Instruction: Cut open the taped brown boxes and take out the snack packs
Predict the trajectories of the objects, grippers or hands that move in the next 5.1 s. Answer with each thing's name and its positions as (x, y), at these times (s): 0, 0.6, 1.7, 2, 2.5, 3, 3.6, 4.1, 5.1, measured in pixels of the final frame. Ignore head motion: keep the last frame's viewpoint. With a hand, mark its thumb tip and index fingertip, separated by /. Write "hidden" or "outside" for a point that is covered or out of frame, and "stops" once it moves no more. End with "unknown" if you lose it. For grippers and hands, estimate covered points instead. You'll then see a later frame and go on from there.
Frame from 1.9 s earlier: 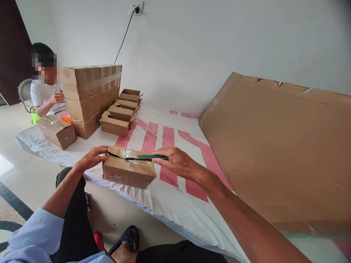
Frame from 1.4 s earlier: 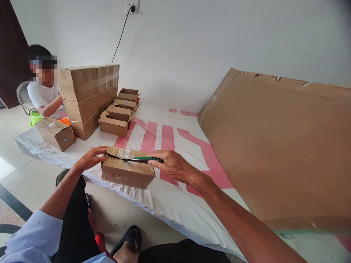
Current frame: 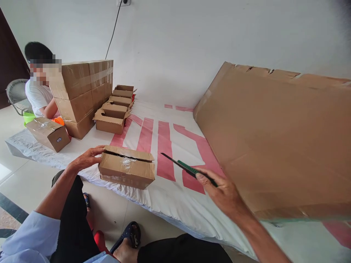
green-handled knife: (191, 170) (200, 208) stops
small brown cardboard box: (127, 167) (126, 170) (126, 168) (129, 170) (130, 169) (130, 168) (131, 168) (133, 171) (132, 172)
green drink carton with white cap: hidden (128, 170) (128, 170) (128, 170) (128, 170) (128, 170) (128, 170) (127, 171) (141, 155)
left hand: (109, 162)/(117, 154) (107, 175)/(114, 147) (111, 173)/(113, 145) (118, 169)/(114, 147) (109, 156)/(113, 146) (105, 157)/(107, 151) (116, 173)/(110, 151) (117, 178)/(111, 154) (116, 170)/(115, 154)
right hand: (196, 174)/(191, 171) (167, 178)/(167, 167) (141, 176)/(141, 148) (140, 177)/(144, 150) (154, 160)/(151, 149) (157, 167)/(153, 162) (158, 162)/(152, 158) (136, 173)/(130, 172) (143, 159)/(138, 160)

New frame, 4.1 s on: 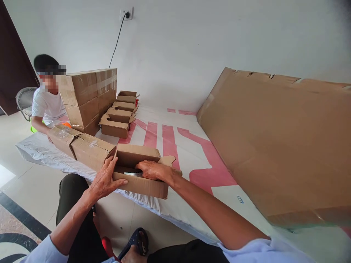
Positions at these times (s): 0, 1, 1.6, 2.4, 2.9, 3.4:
green drink carton with white cap: (134, 173) (151, 157) (139, 148) (140, 148) (140, 148) (166, 145)
left hand: (125, 180)/(119, 157) (125, 172)/(123, 157) (136, 158)/(141, 137) (136, 154)/(139, 137) (137, 153)/(140, 138) (140, 185)/(142, 169)
right hand: (143, 176)/(137, 175) (152, 161)/(146, 163) (137, 157)/(134, 149) (137, 158)/(134, 149) (136, 158)/(134, 149) (158, 155)/(157, 149)

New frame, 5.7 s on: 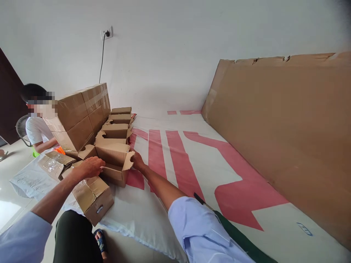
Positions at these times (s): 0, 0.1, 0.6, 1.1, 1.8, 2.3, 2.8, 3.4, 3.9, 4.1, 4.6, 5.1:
small brown cardboard box: (111, 162) (111, 163) (112, 159) (112, 150) (115, 138) (116, 136) (115, 139) (113, 143) stops
small brown cardboard box: (90, 196) (90, 196) (90, 196) (90, 196) (90, 196) (90, 196) (90, 196) (90, 196) (91, 207) (97, 214) (132, 222) (135, 224)
left hand: (100, 171)/(102, 170) (100, 171)/(103, 169) (108, 172)/(110, 168) (108, 157)/(110, 155) (115, 145)/(115, 141) (116, 143)/(116, 138) unknown
right hand: (123, 155)/(125, 150) (127, 156)/(128, 152) (167, 205)/(162, 203) (175, 210)/(169, 208) (177, 211)/(171, 209) (178, 211)/(171, 210) (176, 213)/(170, 212) (176, 215)/(171, 215) (174, 215)/(170, 214) (172, 215)/(170, 211) (170, 229)/(162, 202) (173, 227)/(158, 207)

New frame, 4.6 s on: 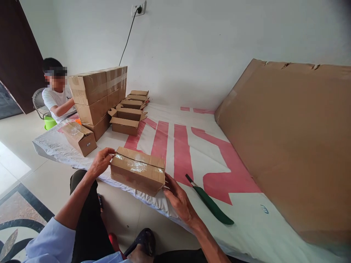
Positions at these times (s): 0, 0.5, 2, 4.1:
green-handled knife: (210, 203) (210, 203) (173, 164) (195, 159)
left hand: (114, 156)/(117, 153) (120, 160)/(119, 158) (125, 165)/(129, 158) (125, 163)/(129, 153)
right hand: (162, 186)/(159, 171) (165, 184)/(156, 172) (171, 167)/(169, 168) (197, 162)/(195, 166)

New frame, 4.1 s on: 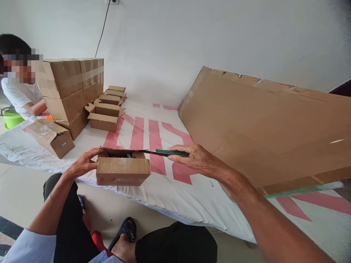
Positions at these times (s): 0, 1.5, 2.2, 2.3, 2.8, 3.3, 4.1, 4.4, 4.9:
green-handled knife: (167, 153) (183, 182) stops
small brown cardboard box: (123, 167) (126, 165) (124, 166) (123, 165) (125, 165) (122, 167) (120, 167) (121, 178) (121, 178)
green and clear snack bag: hidden (123, 160) (123, 160) (123, 160) (123, 160) (118, 162) (118, 160) (123, 152) (120, 138)
left hand: (105, 164)/(109, 152) (106, 173)/(108, 145) (110, 159)/(108, 144) (110, 160)/(108, 145) (101, 149)/(102, 139) (99, 150)/(104, 141) (93, 155)/(99, 156) (110, 158)/(110, 136) (119, 155)/(120, 138)
right hand: (168, 156)/(167, 159) (134, 175)/(136, 143) (130, 165)/(134, 144) (131, 163)/(134, 144) (153, 159)/(144, 156) (131, 164)/(135, 165) (129, 143)/(132, 151) (124, 125)/(128, 134) (141, 108)/(144, 103)

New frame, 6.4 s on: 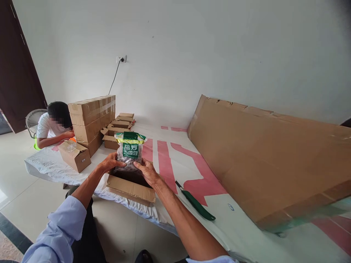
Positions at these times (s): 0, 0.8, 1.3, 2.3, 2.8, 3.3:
small brown cardboard box: (132, 186) (132, 186) (132, 186) (133, 171) (116, 149) (115, 145)
green and clear snack bag: (129, 150) (130, 151) (156, 135) (117, 149) hidden hidden
left hand: (127, 167)/(128, 158) (127, 167)/(127, 158) (115, 152)/(115, 144) (125, 189)/(129, 186) (106, 159)/(108, 161) (107, 159)/(109, 149)
right hand: (133, 162)/(133, 158) (134, 164)/(132, 160) (155, 150)/(158, 148) (124, 151)/(125, 150) (124, 142)/(125, 141) (130, 152)/(130, 148)

